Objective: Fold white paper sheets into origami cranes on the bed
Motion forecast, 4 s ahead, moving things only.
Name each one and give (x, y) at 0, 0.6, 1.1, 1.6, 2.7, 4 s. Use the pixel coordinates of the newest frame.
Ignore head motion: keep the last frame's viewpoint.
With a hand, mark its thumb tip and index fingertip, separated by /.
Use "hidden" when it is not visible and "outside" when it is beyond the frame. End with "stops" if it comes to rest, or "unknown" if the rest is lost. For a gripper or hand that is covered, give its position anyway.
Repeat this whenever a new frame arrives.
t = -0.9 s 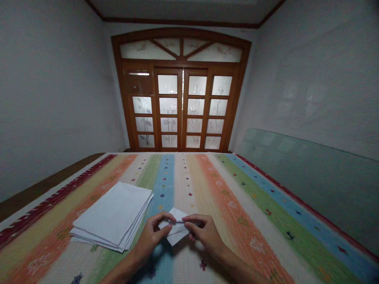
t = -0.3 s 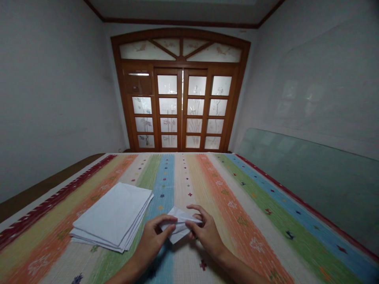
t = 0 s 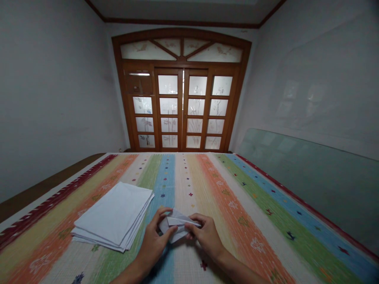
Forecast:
folded white paper: (178, 224) (180, 225) (179, 231) (179, 229) (181, 232) (182, 230)
left hand: (176, 225)/(173, 212) (168, 232)/(176, 230) (172, 242)/(177, 240) (174, 236)/(175, 234) (174, 235)/(178, 230) (172, 235)/(182, 231)
right hand: (183, 223)/(183, 225) (192, 227)/(185, 227) (190, 235)/(184, 236) (187, 234)/(185, 234) (189, 232)/(183, 230) (193, 234)/(186, 229)

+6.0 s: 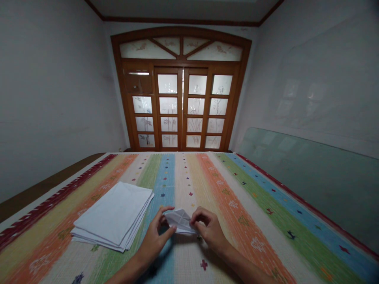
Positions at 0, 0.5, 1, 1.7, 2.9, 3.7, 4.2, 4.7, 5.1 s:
folded white paper: (180, 222) (181, 221) (181, 219) (180, 216) (181, 226) (182, 227) (183, 229) (179, 235) (180, 234)
left hand: (177, 224)/(174, 211) (178, 224)/(170, 208) (176, 226)/(177, 217) (176, 225)/(177, 211) (178, 232)/(179, 220) (179, 239)/(179, 220) (179, 239)/(180, 220) (178, 223)/(179, 224) (177, 221)/(173, 209)
right hand: (194, 225)/(192, 226) (191, 222)/(191, 223) (190, 219)/(187, 222) (185, 226)/(182, 217) (185, 232)/(182, 219) (190, 223)/(184, 221) (190, 219)/(184, 222) (185, 223)/(184, 223) (184, 223)/(187, 216)

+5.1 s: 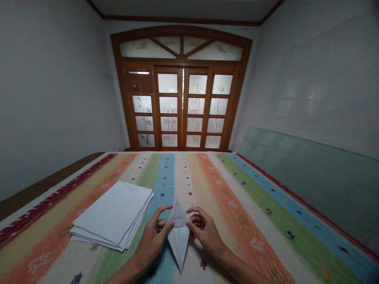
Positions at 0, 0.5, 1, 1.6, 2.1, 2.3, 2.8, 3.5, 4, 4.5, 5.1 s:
folded white paper: (179, 234) (180, 234) (182, 224) (182, 226) (180, 231) (181, 230) (179, 221) (179, 234) (180, 232) (180, 230) (187, 236)
left hand: (176, 221)/(172, 209) (177, 224)/(174, 225) (176, 221)/(172, 217) (176, 226)/(174, 221) (175, 233)/(175, 217) (175, 236)/(176, 232) (173, 231)/(177, 233) (174, 222)/(171, 213) (170, 222)/(172, 218) (175, 223)/(173, 220) (178, 230)/(177, 231)
right hand: (184, 222)/(187, 215) (183, 225)/(185, 214) (188, 218)/(187, 218) (193, 223)/(189, 225) (192, 231)/(188, 235) (192, 232)/(187, 235) (190, 227)/(188, 229) (184, 222)/(188, 220) (186, 220)/(188, 215) (186, 224)/(185, 222) (183, 228)/(184, 225)

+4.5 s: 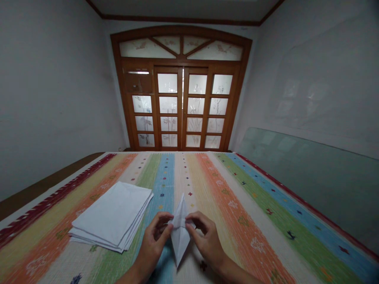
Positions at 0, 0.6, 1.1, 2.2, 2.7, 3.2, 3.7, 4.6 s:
folded white paper: (180, 231) (187, 237) (179, 241) (178, 230) stops
left hand: (174, 224)/(172, 220) (178, 231)/(177, 232) (178, 228)/(172, 223) (175, 224)/(172, 222) (176, 223)/(166, 205) (180, 221)/(176, 221) (178, 221)/(165, 211) (180, 225)/(169, 215)
right hand: (186, 225)/(184, 223) (183, 229)/(184, 226) (181, 234)/(177, 229) (182, 223)/(185, 220) (182, 221)/(185, 220) (181, 221)/(187, 227) (181, 224)/(185, 226) (180, 227)/(186, 208)

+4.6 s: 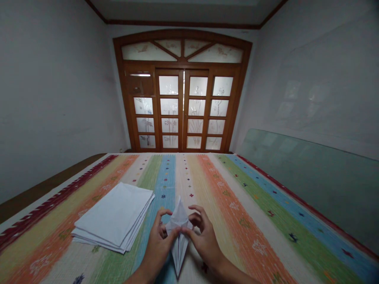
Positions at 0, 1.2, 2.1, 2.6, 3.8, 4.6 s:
folded white paper: (179, 232) (183, 229) (188, 224) (188, 229) (179, 232) (174, 230)
left hand: (182, 226)/(171, 216) (190, 237)/(179, 215) (188, 234)/(187, 225) (182, 237)/(186, 229) unknown
right hand: (182, 228)/(188, 210) (181, 227)/(180, 227) (188, 218)/(187, 221) (185, 233)/(184, 232) (187, 236)/(185, 238) (181, 239)/(178, 234)

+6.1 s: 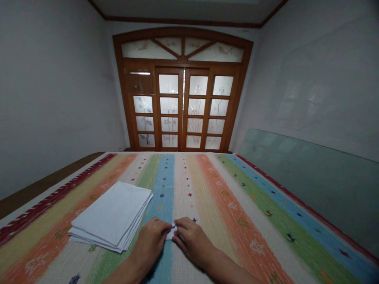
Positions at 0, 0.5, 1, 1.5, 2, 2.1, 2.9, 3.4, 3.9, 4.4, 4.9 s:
folded white paper: (171, 232) (169, 233) (170, 231) (169, 232) (172, 232) (173, 233) (177, 231) stops
left hand: (166, 228)/(173, 231) (163, 236)/(166, 234) (158, 238)/(161, 238) (148, 241)/(152, 240) (170, 237)/(174, 234) (173, 240)/(177, 235) (172, 227)/(176, 229) (172, 224)/(174, 223) (171, 230)/(177, 226) (170, 232)/(177, 222) (170, 232)/(178, 227)
right hand: (173, 239)/(173, 238) (173, 239)/(170, 233) (178, 233)/(172, 232) (179, 233)/(174, 230) (179, 233)/(172, 230) (180, 232)/(172, 230) (184, 229)/(178, 221) (186, 227)/(180, 222) (186, 227)/(180, 220) (189, 229)/(179, 224) (186, 232)/(176, 227)

